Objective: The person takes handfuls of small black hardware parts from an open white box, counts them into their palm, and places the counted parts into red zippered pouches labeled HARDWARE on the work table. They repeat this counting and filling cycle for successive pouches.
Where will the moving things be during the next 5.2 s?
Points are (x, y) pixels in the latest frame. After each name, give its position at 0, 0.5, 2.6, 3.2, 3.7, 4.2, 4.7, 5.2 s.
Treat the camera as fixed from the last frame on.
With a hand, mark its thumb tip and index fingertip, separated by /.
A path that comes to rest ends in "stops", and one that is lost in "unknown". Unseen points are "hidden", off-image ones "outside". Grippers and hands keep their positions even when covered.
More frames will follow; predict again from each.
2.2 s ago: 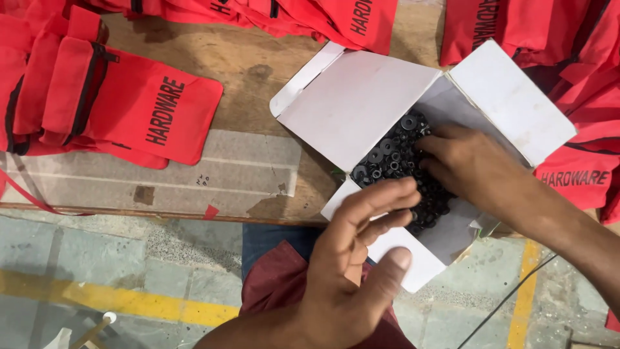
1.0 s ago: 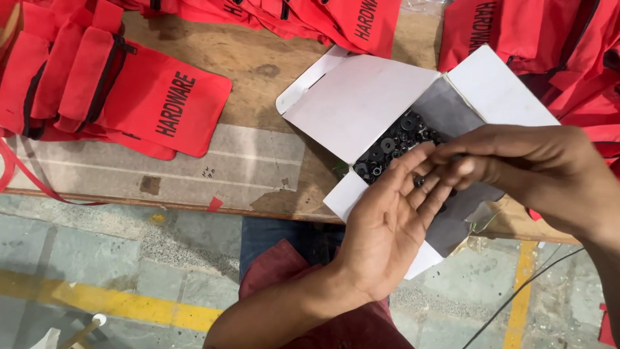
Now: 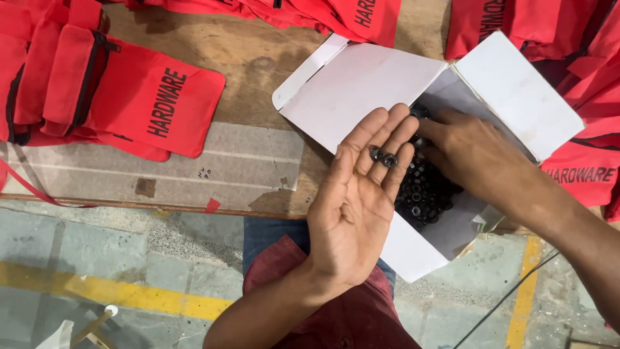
left hand: (340, 149)/(383, 109) (337, 151)/(381, 111) (332, 152)/(382, 110) (327, 155)/(382, 111) stops
right hand: (428, 155)/(418, 132) (419, 157)/(412, 136) (428, 151)/(417, 143) (427, 163)/(433, 137) (415, 145)/(411, 107) (443, 149)/(429, 136) (425, 152)/(429, 145) (436, 157)/(443, 132)

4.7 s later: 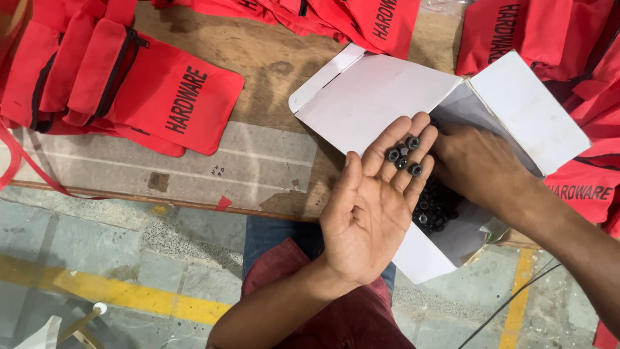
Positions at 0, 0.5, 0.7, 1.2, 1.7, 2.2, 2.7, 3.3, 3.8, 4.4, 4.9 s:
handful of black nuts: (404, 156) (405, 158) (406, 158) (405, 155) (406, 153) (405, 153) (410, 160) (408, 166) (413, 170) stops
left hand: (349, 153)/(406, 117) (350, 155)/(408, 119) (350, 154)/(406, 118) (349, 153)/(406, 117) (346, 151)/(403, 115) (348, 153)/(404, 116) (348, 156)/(405, 125) (399, 171)/(407, 128) (406, 164)/(419, 139) (390, 176)/(413, 135) (385, 164)/(416, 139)
right hand: (436, 160)/(440, 154) (455, 163)/(463, 140) (443, 177)/(441, 149) (492, 148)/(489, 129) (445, 149)/(440, 140) (441, 158)/(438, 150) (428, 155)/(429, 143) (450, 157)/(451, 134) (440, 171)/(445, 141) (443, 177)/(449, 149) (445, 176)/(451, 148)

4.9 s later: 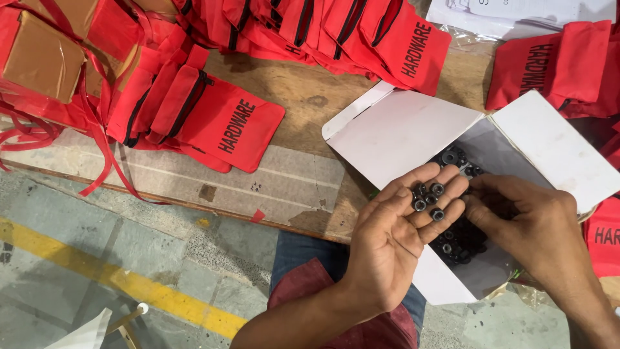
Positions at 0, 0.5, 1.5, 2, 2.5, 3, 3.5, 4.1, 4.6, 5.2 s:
handful of black nuts: (426, 199) (427, 200) (416, 196) (414, 198) (417, 198) (418, 197) (449, 199) (470, 199) (468, 202) (431, 224)
left hand: (402, 191)/(434, 170) (403, 188)/(435, 171) (381, 186)/(428, 162) (375, 184)/(424, 159) (378, 184)/(428, 162) (379, 181)/(430, 160) (428, 185)/(461, 163) (447, 138)/(450, 106) outside outside
right hand: (471, 208)/(478, 181) (470, 209)/(479, 183) (460, 223)/(452, 189) (465, 197)/(459, 166) (454, 184)/(435, 163) (507, 166)/(501, 144) (508, 185)/(475, 171) (510, 188)/(486, 167) (500, 184)/(476, 171) (439, 205)/(425, 209)

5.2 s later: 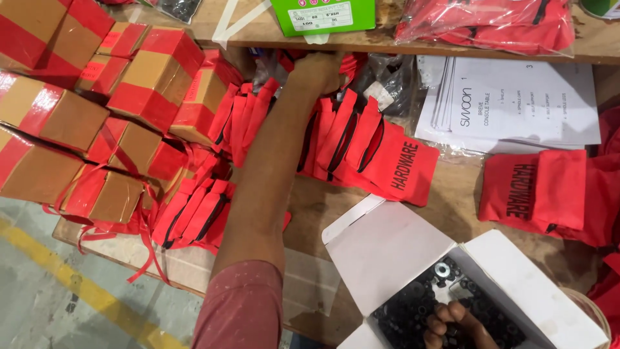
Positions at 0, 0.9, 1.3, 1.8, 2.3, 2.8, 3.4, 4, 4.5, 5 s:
stack of red HARDWARE pouches: (349, 66) (349, 66) (337, 69) (336, 74) (543, 130) (508, 91) (503, 84) stops
red zippered HARDWARE pouch: hidden hidden hidden hidden hidden hidden (500, 76) (481, 147) (342, 263) (252, 281)
left hand: (346, 80)/(345, 54) (313, 71)/(331, 53) (296, 75)/(311, 58) (305, 79)/(300, 47) (486, 88)/(483, 94) (514, 119)/(513, 120) (481, 137)/(507, 86) (443, 139)/(483, 133) (306, 346)/(309, 299) (269, 345)/(221, 301)
right hand: (462, 311)/(447, 313) (481, 319)/(461, 311) (473, 307)/(461, 306) (484, 316)/(459, 303) (485, 320)/(454, 297) (481, 317)/(451, 295) (479, 315)/(448, 295) (494, 309)/(468, 305) (347, 311)/(329, 322) (287, 316)/(291, 310)

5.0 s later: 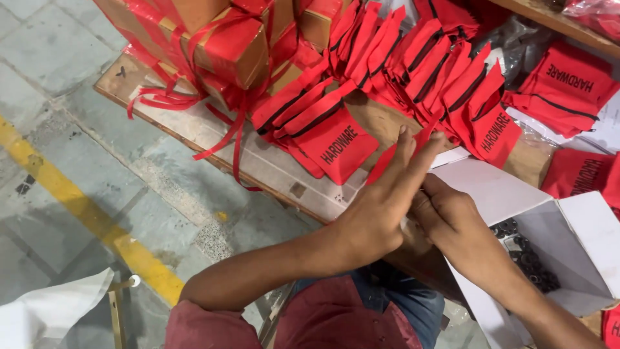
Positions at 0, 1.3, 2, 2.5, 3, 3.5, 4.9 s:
red zippered HARDWARE pouch: (405, 153) (397, 185) (396, 199) (397, 194) (396, 181) (414, 151) (430, 150)
left hand: (407, 212)/(436, 137) (389, 184)/(364, 138) (393, 190)/(370, 139) (372, 187)/(359, 151) (394, 176)/(392, 163) (398, 173)/(410, 149) (408, 145)/(409, 123)
right hand: (415, 197)/(405, 199) (407, 176)/(402, 184) (401, 187)/(405, 176) (449, 157)/(451, 157) (459, 155)/(449, 160) (441, 170)/(419, 164) (482, 176)/(477, 154)

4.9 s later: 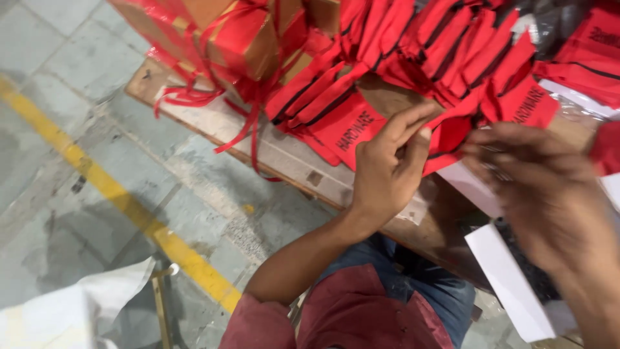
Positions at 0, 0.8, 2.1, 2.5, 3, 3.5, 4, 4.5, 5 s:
red zippered HARDWARE pouch: (450, 134) (390, 116) stops
handful of black nuts: hidden hidden hidden (572, 239) (509, 231) (522, 238) (522, 231) (507, 227) (539, 247)
left hand: (424, 130)/(425, 105) (410, 176)/(423, 166) (402, 205)/(414, 200) (465, 222)/(478, 208) (500, 203)/(530, 198) (503, 204)/(540, 206) (500, 202)/(541, 206) (484, 199)/(525, 201) (521, 212)/(559, 221)
right hand: (510, 159)/(504, 135) (594, 251)/(581, 228) (516, 257)/(512, 244) (586, 253)/(572, 232) (529, 235)/(530, 223) (573, 252)/(563, 233) (529, 255)/(532, 227) (543, 254)/(538, 242) (587, 259)/(569, 238)

